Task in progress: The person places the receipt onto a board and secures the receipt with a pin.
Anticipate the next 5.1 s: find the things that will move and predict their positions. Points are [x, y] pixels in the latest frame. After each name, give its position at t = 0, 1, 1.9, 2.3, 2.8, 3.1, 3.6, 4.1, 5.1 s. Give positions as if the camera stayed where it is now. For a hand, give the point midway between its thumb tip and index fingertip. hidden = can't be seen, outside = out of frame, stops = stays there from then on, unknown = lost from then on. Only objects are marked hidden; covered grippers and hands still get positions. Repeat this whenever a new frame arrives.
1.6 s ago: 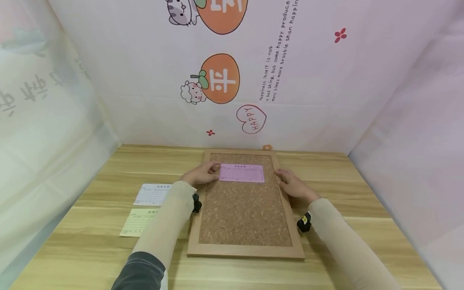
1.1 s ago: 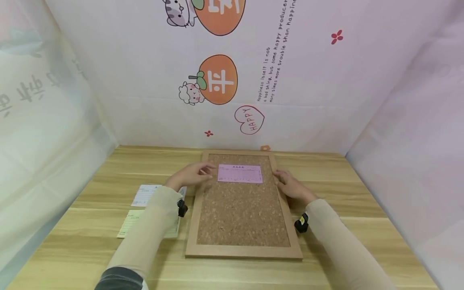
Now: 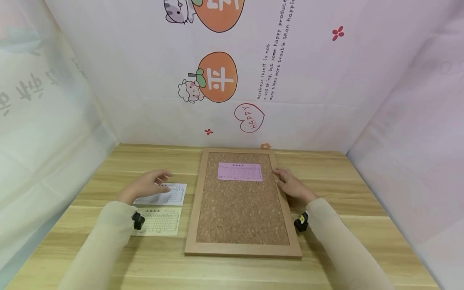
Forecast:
white paper receipt: [159, 195] [159, 195] [160, 194] [159, 193] [159, 193] [159, 194] [158, 194] [159, 189] [160, 185]
left hand: [176, 183] [150, 189] [152, 191] [152, 191] [151, 192] [149, 188] [146, 185] [143, 182] [144, 177]

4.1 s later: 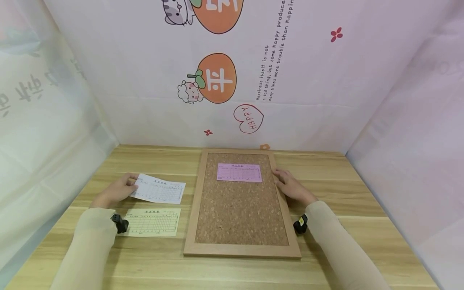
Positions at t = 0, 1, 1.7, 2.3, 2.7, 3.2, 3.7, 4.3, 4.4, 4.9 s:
white paper receipt: [158, 189] [160, 186] [165, 185] [174, 185] [183, 184] [192, 184] [200, 184] [209, 184] [211, 184] [217, 184]
left hand: [143, 182] [144, 178] [149, 177] [158, 177] [167, 177] [176, 176] [183, 176] [192, 175] [193, 176] [199, 176]

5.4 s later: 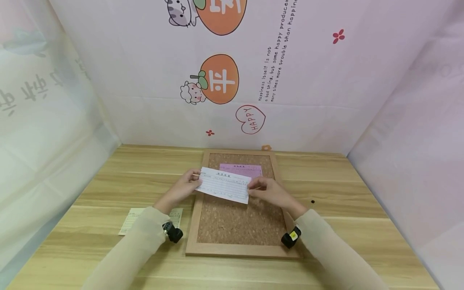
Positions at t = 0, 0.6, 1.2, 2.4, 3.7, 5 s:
white paper receipt: [224, 185] [229, 186] [235, 188] [241, 193] stops
left hand: [207, 177] [211, 179] [217, 184] [224, 191] stops
right hand: [252, 191] [255, 191] [260, 191] [266, 193] stops

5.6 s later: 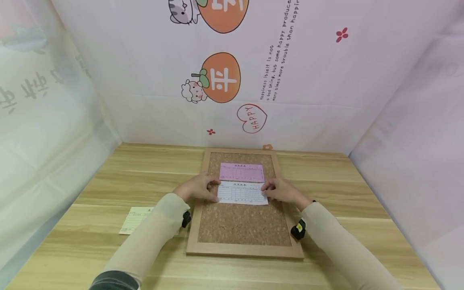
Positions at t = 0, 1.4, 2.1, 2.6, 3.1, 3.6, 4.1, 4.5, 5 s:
right hand: [267, 192] [283, 188] [298, 185] [308, 186] [316, 190] [319, 200] stops

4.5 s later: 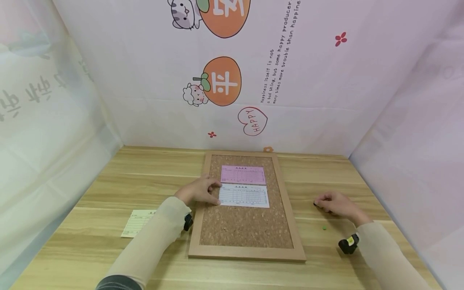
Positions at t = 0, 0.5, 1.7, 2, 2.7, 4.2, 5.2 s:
black push pin: [315, 204] [315, 203] [298, 192] [288, 188] [272, 186] [242, 183] [241, 185]
right hand: [319, 203] [320, 202] [302, 190] [294, 187] [276, 186] [247, 182] [245, 183]

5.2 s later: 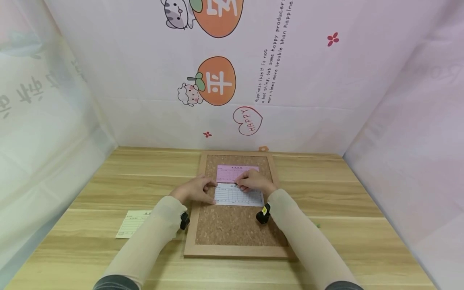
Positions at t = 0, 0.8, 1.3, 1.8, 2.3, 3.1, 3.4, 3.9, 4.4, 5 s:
right hand: [240, 182] [240, 183] [241, 184] [242, 184] [241, 184] [241, 185] [242, 184] [244, 182] [254, 182] [269, 184]

